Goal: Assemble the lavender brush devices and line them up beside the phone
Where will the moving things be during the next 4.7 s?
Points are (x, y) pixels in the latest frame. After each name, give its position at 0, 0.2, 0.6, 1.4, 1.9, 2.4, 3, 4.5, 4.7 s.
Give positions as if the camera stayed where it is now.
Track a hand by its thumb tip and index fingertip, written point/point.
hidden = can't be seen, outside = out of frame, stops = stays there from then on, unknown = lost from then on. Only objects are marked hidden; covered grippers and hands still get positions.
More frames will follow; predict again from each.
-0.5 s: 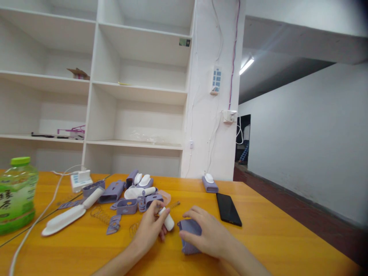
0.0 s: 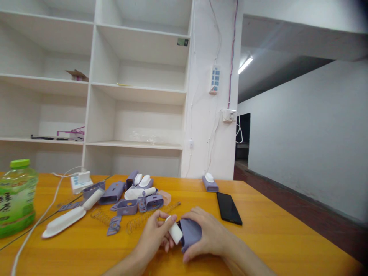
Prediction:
lavender brush body: (191, 233) (190, 234) (189, 234) (186, 229) (187, 231) (189, 231) (188, 240) (203, 206) (202, 207)
white brush insert: (174, 231) (177, 235) (175, 236) (173, 226) (173, 230) (176, 229) (177, 240) (194, 202) (192, 203)
left hand: (177, 213)/(171, 220) (178, 216)/(174, 225) (178, 217)/(178, 225) (181, 224)/(177, 217) (181, 253)/(176, 227) (179, 250)/(175, 226) (175, 261)/(166, 246) (157, 195)/(159, 194) (164, 193)/(166, 189)
right hand: (186, 264)/(181, 223) (183, 265)/(180, 221) (182, 262)/(180, 222) (174, 252)/(179, 217) (175, 260)/(179, 216) (178, 268)/(178, 210) (179, 264)/(177, 220) (197, 213)/(197, 189) (196, 216)/(196, 190)

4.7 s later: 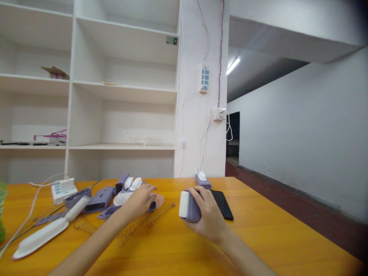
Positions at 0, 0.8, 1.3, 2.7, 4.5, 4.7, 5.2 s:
lavender brush body: (194, 207) (190, 210) (180, 230) (172, 241) (176, 249) (177, 245) (179, 235)
white brush insert: (183, 204) (180, 206) (170, 227) hidden (161, 249) (161, 245) (167, 234)
translucent plastic cap: (159, 200) (171, 194) (161, 227) (161, 233) (162, 251) (162, 246) (168, 235)
left hand: (155, 195)/(158, 191) (176, 184)/(169, 189) (165, 205)/(164, 211) (169, 218)/(170, 213) (164, 227)/(183, 242) (162, 224)/(183, 234) (173, 219)/(172, 216)
right hand: (188, 217)/(187, 190) (182, 224)/(184, 196) (175, 251)/(172, 208) (155, 273)/(166, 206) outside/(167, 216) outside/(168, 214) (165, 264)/(168, 206)

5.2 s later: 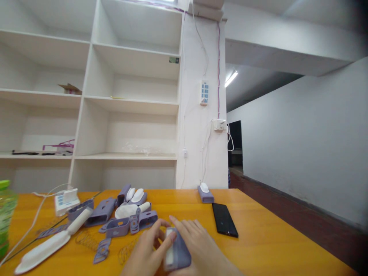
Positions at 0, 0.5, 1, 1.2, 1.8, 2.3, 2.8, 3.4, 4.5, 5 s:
lavender brush body: (181, 249) (181, 255) (181, 255) (181, 255) (176, 257) stops
translucent plastic cap: (170, 250) (171, 256) (171, 255) (171, 255) (168, 257) (166, 258) stops
metal coil spring: (128, 252) (138, 241) (145, 233) (151, 231) (177, 225) (173, 220) (172, 225) (173, 238) (177, 234) (181, 234)
flat lavender slotted plate: (134, 223) (134, 223) (134, 223) (134, 223) (134, 223) (134, 221) (134, 224) (135, 221) (171, 223) (172, 223)
left hand: (175, 233)/(174, 229) (149, 234)/(146, 230) (136, 235)/(142, 232) (143, 222)/(146, 223) (178, 250)/(179, 247) (137, 219)/(138, 215) (136, 230)/(139, 224) (134, 223)/(141, 216) (170, 233)/(175, 233) (169, 240)/(177, 225)
right hand: outside/(170, 219) outside/(172, 239) outside/(171, 240) outside/(171, 241) (178, 234)/(171, 227) (185, 228)/(176, 215) (184, 233)/(174, 221) (171, 248)/(171, 237) (172, 241)/(172, 231) (172, 237)/(174, 231)

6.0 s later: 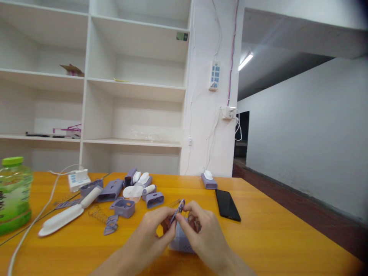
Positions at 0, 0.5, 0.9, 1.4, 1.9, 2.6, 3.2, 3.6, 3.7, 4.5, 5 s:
metal coil spring: (193, 222) (186, 227) (189, 259) (198, 260) (200, 260) (200, 260) (188, 255) (187, 241) (194, 234) (183, 230) (182, 191)
flat lavender slotted plate: (178, 210) (171, 211) (174, 217) (173, 222) (177, 220) (177, 220) (176, 220) (176, 208) stops
left hand: (175, 222)/(180, 223) (169, 217)/(166, 223) (174, 219)/(172, 223) (176, 221)/(172, 227) (178, 219)/(179, 226) (179, 218)/(171, 226) (178, 217)/(172, 225) (176, 207)/(171, 214) (177, 208)/(171, 215) (175, 208)/(169, 219) (172, 207)/(168, 216)
right hand: (178, 216)/(182, 217) (178, 219)/(175, 222) (181, 230)/(172, 212) (180, 234)/(173, 219) (182, 230)/(174, 215) (183, 231)/(175, 215) (181, 231)/(175, 213) (184, 219)/(180, 203) (184, 220)/(179, 205) (184, 221)/(179, 206) (185, 216)/(185, 194)

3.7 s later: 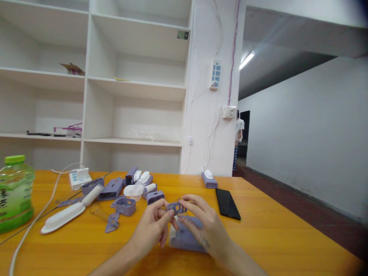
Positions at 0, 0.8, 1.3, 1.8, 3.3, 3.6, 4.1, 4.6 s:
metal coil spring: (195, 232) (184, 228) (182, 190) (185, 195) (184, 201) (188, 200) (195, 205) (196, 204)
flat lavender slotted plate: (176, 208) (176, 206) (175, 207) (180, 214) (181, 223) (182, 223) (186, 225) (191, 229)
left hand: (178, 207)/(172, 213) (176, 206)/(170, 217) (173, 205)/(169, 214) (175, 205)/(176, 219) (167, 198)/(164, 211) (143, 189)/(143, 191) (133, 185)/(133, 187) (142, 189)/(143, 191)
right hand: (185, 218)/(180, 203) (184, 219)/(180, 204) (185, 214)/(186, 192) (182, 214)/(182, 207) (182, 217)/(185, 213) (186, 213)/(183, 208) (188, 203)/(185, 201) (188, 202)/(183, 206)

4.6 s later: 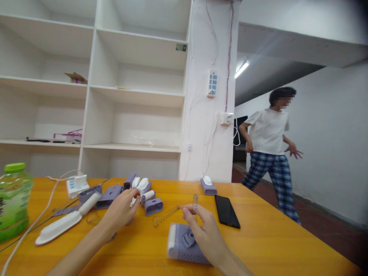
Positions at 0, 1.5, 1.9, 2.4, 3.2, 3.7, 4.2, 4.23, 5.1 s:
metal coil spring: (194, 212) (187, 237) (189, 241) (185, 240) (190, 239) (191, 239) (191, 239) (191, 239) (184, 228)
flat lavender slotted plate: (189, 238) (189, 270) (190, 267) (183, 265) (191, 267) (192, 266) (192, 267) (192, 267) (181, 252)
lavender collar with oval hole: (128, 216) (177, 190) (189, 198) (191, 202) (195, 203) (196, 203) (198, 204) (199, 204) (189, 197)
left hand: (140, 196)/(141, 199) (173, 197)/(171, 184) (187, 207)/(194, 193) (190, 206)/(190, 198) (192, 199)/(197, 200) (192, 199)/(197, 199) (194, 201)/(197, 202) (194, 201)/(197, 202) (187, 192)/(189, 194)
right hand: (185, 210)/(181, 214) (185, 212)/(176, 214) (186, 208)/(177, 212) (186, 209)/(179, 217) (185, 212)/(178, 216) (187, 210)/(180, 215) (188, 209)/(182, 222) (189, 209)/(182, 221) (186, 211)/(179, 208)

